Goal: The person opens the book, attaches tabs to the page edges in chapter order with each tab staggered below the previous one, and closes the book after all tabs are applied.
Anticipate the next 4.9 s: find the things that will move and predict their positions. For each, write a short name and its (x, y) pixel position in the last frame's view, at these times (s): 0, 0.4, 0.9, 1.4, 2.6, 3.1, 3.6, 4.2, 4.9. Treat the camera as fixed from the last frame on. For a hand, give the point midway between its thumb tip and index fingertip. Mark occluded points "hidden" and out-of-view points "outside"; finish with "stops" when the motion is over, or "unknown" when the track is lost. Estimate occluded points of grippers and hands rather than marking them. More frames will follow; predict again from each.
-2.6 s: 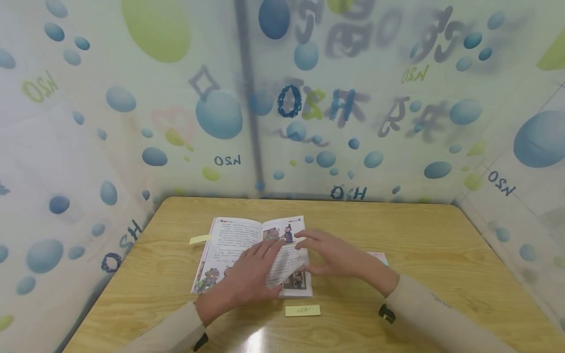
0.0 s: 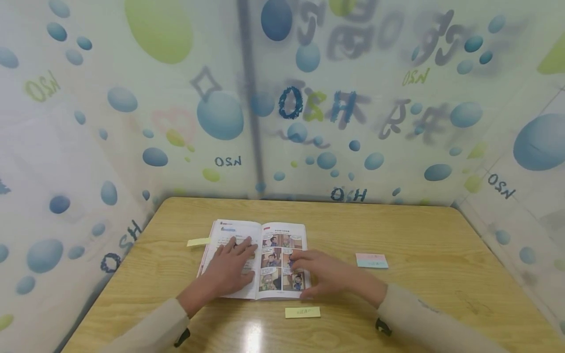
right hand: (291, 284) (290, 287) (291, 289) (294, 284) (295, 279) (301, 255) (311, 260) (310, 264) (304, 273)

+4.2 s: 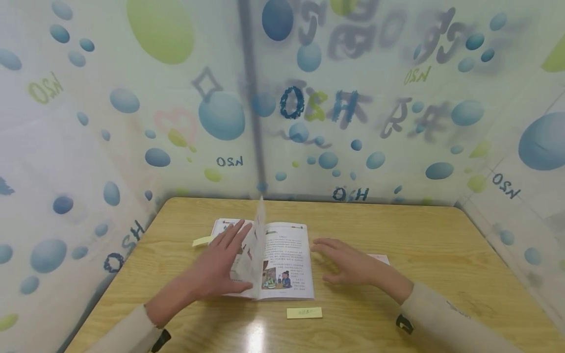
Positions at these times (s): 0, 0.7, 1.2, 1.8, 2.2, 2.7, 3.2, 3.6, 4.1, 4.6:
left hand: (247, 255) (232, 252) (240, 259) (253, 275) (256, 277) (260, 276) (262, 276) (265, 275) (265, 274) (272, 280)
right hand: (312, 263) (306, 272) (297, 278) (290, 284) (289, 288) (290, 289) (293, 290) (293, 290) (299, 285) (298, 287)

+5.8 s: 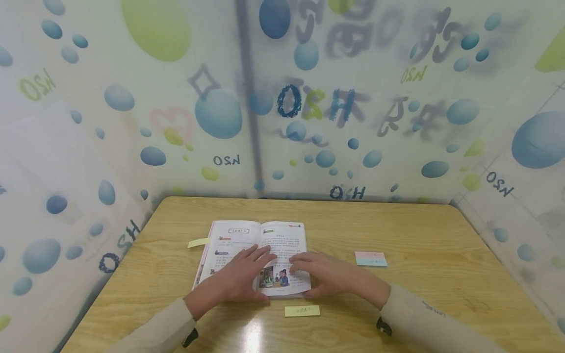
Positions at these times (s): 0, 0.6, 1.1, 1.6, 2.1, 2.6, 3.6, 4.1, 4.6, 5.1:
pink sticky tab pad: (370, 255) (370, 255) (370, 255) (370, 255) (370, 255) (370, 255) (368, 254) (367, 253) (364, 252) (356, 249)
right hand: (293, 285) (296, 286) (318, 271) (341, 254) (361, 249) (366, 253) (365, 255) (366, 255) (363, 254) (357, 250)

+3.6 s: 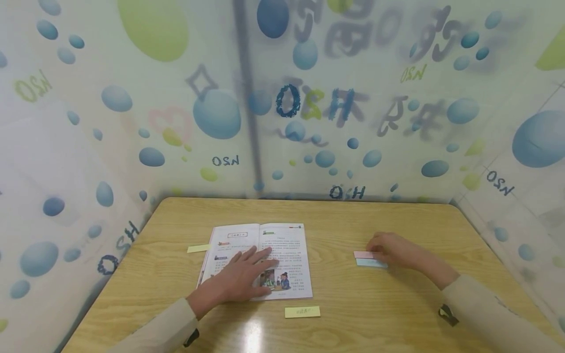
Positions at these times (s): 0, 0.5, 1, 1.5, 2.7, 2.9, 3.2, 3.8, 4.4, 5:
pink sticky tab pad: (368, 255) (367, 254) (364, 253) (356, 249) (334, 247) (329, 248) (320, 251) (306, 255) (300, 257) (302, 257)
right hand: (365, 256) (366, 255) (363, 254) (357, 251) (335, 249) (330, 250) (322, 253) (307, 257) (302, 259) (301, 260)

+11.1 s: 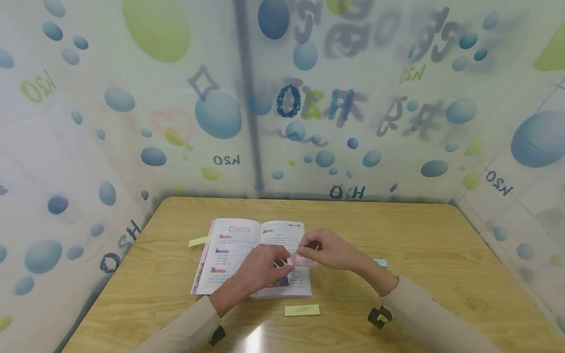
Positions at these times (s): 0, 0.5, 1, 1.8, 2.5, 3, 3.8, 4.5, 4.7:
pink sticky tab pad: (302, 262) (302, 262) (301, 263) (296, 267) (305, 307) (304, 317) stops
single pink sticky tab: (296, 256) (296, 255) (295, 251) (313, 239) (328, 233) (330, 234) (322, 242) (313, 246) (314, 247)
left hand: (288, 266) (288, 266) (286, 267) (283, 272) (291, 308) (289, 316) (282, 280) (283, 275) (284, 273)
right hand: (294, 255) (293, 254) (291, 252) (320, 239) (332, 236) (334, 236) (325, 244) (316, 247) (316, 247)

